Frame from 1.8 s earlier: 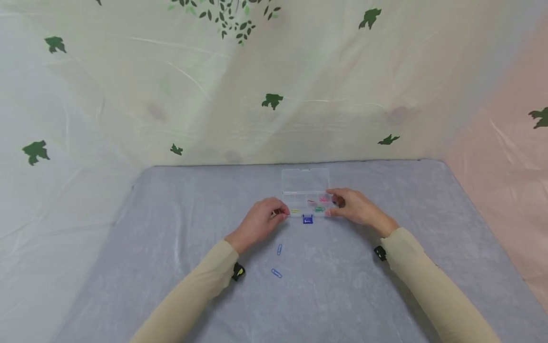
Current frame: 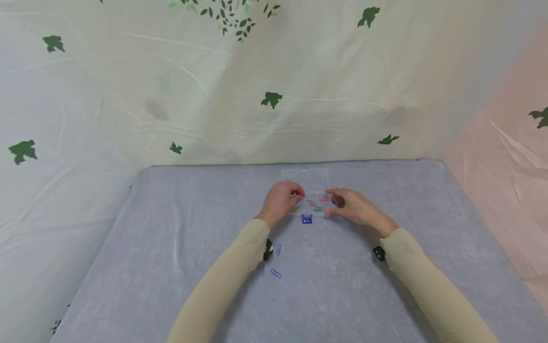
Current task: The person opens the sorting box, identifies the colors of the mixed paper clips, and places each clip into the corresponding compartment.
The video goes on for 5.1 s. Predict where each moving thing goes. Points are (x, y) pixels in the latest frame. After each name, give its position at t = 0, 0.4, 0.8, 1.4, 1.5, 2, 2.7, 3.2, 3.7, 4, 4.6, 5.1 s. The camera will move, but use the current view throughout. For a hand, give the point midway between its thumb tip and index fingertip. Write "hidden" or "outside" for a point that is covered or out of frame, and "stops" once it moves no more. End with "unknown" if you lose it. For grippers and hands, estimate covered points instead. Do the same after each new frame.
blue paper clip: (276, 273) (276, 273) (276, 273) (276, 273) (276, 273) (276, 273) (276, 273) (276, 273) (275, 275) (274, 275) (275, 258) (283, 239)
left hand: (303, 196) (303, 197) (302, 196) (300, 209) (299, 212) (295, 230) (284, 257) (277, 273) (275, 275) (274, 274) (274, 255) (281, 238)

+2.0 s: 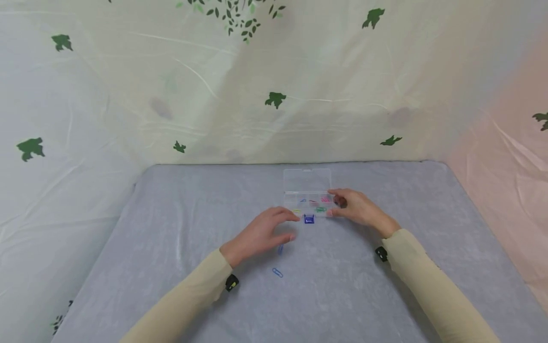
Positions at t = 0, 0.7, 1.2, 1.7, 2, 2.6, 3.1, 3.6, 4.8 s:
blue paper clip: (277, 272) (277, 272) (277, 272) (278, 274) (276, 274) (277, 258) (286, 238) (296, 209) (303, 197)
left hand: (297, 229) (286, 256) (279, 273) (277, 274) (276, 273) (276, 254) (284, 237) (294, 210) (302, 197)

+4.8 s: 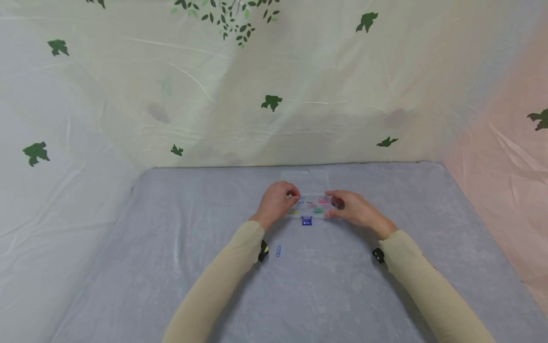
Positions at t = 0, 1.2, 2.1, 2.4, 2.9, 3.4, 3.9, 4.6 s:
left hand: (299, 198) (300, 195) (294, 213) (293, 224) (286, 241) (282, 249) (281, 254) (280, 255)

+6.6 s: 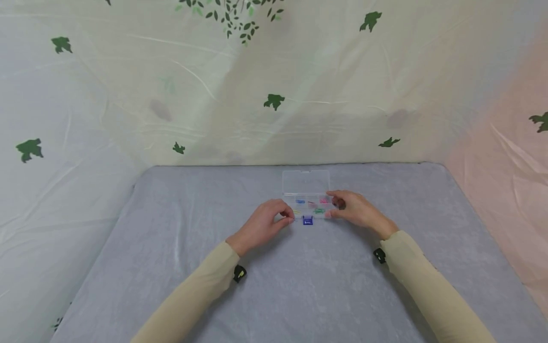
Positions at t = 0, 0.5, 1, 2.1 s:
blue paper clip: (294, 221) (300, 203) (302, 198) hidden
left hand: (293, 220) (300, 203) (302, 197) unknown

